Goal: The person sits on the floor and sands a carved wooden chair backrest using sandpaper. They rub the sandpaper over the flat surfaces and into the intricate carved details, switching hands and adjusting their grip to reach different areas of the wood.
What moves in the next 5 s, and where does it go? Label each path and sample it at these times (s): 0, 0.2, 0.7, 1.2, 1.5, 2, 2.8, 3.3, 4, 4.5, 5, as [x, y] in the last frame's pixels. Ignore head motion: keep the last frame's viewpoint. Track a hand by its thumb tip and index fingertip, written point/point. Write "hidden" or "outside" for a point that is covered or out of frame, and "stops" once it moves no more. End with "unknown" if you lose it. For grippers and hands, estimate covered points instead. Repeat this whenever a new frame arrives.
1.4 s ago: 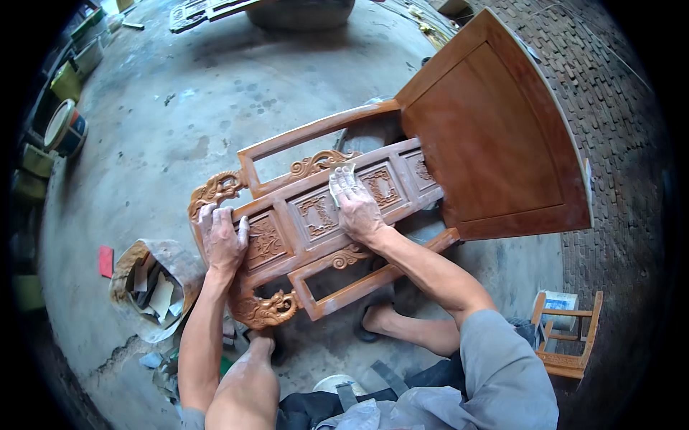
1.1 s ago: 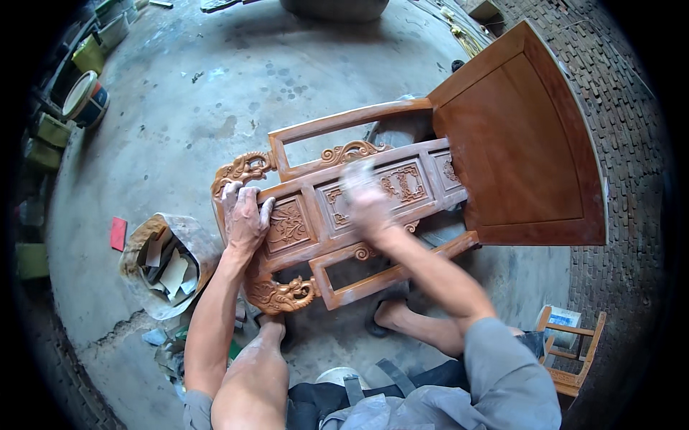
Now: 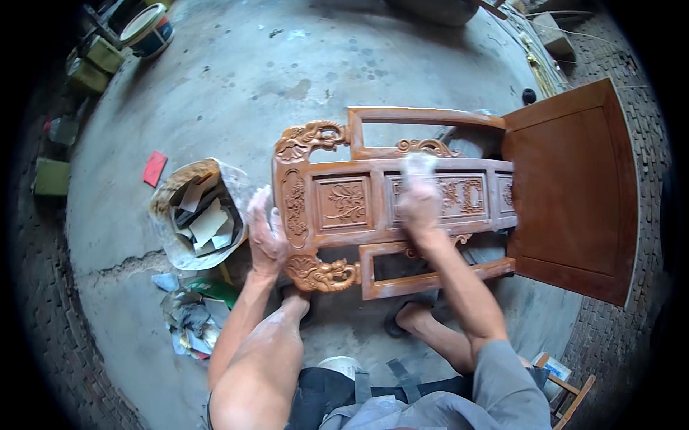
folded pale sandpaper: [418, 170] [352, 171] [378, 167] [313, 167] [323, 172] [329, 175] [380, 181] [379, 219] [371, 210] [381, 241] [381, 247]
left hand: [282, 211]/[274, 188] [285, 232]/[266, 207] [288, 243]/[288, 229] [321, 247]/[321, 229] [322, 243]/[322, 226] [320, 244]/[319, 228] [318, 245]/[317, 229] [316, 244]/[315, 228] [316, 247]/[315, 231] [315, 247]/[315, 230] [309, 251]/[307, 232]
right hand: [402, 184]/[400, 157] [363, 189]/[349, 161] [367, 186]/[359, 159] [323, 192]/[313, 163] [327, 193]/[318, 163] [346, 196]/[330, 169] [379, 208]/[372, 178] [376, 243]/[373, 213] [371, 233]/[368, 203] [387, 255]/[380, 232] [389, 262]/[390, 233]

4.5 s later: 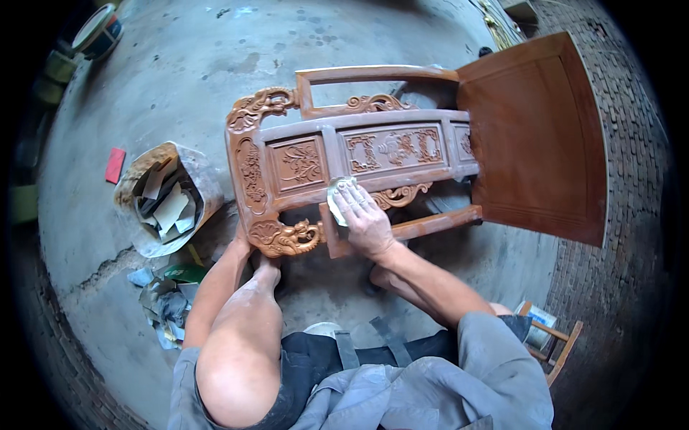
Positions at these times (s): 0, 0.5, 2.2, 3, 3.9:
folded pale sandpaper: [341, 199] [342, 204] [355, 197] [297, 211] [336, 201]
left hand: [278, 214]/[275, 198] [271, 218]/[268, 200] [258, 294]/[247, 268] [283, 204]/[274, 178] [281, 210]/[270, 182]
right hand: [349, 212]/[339, 190] [352, 219]/[350, 190] [365, 213]/[357, 185] [310, 227]/[289, 204] [336, 220]/[322, 190]

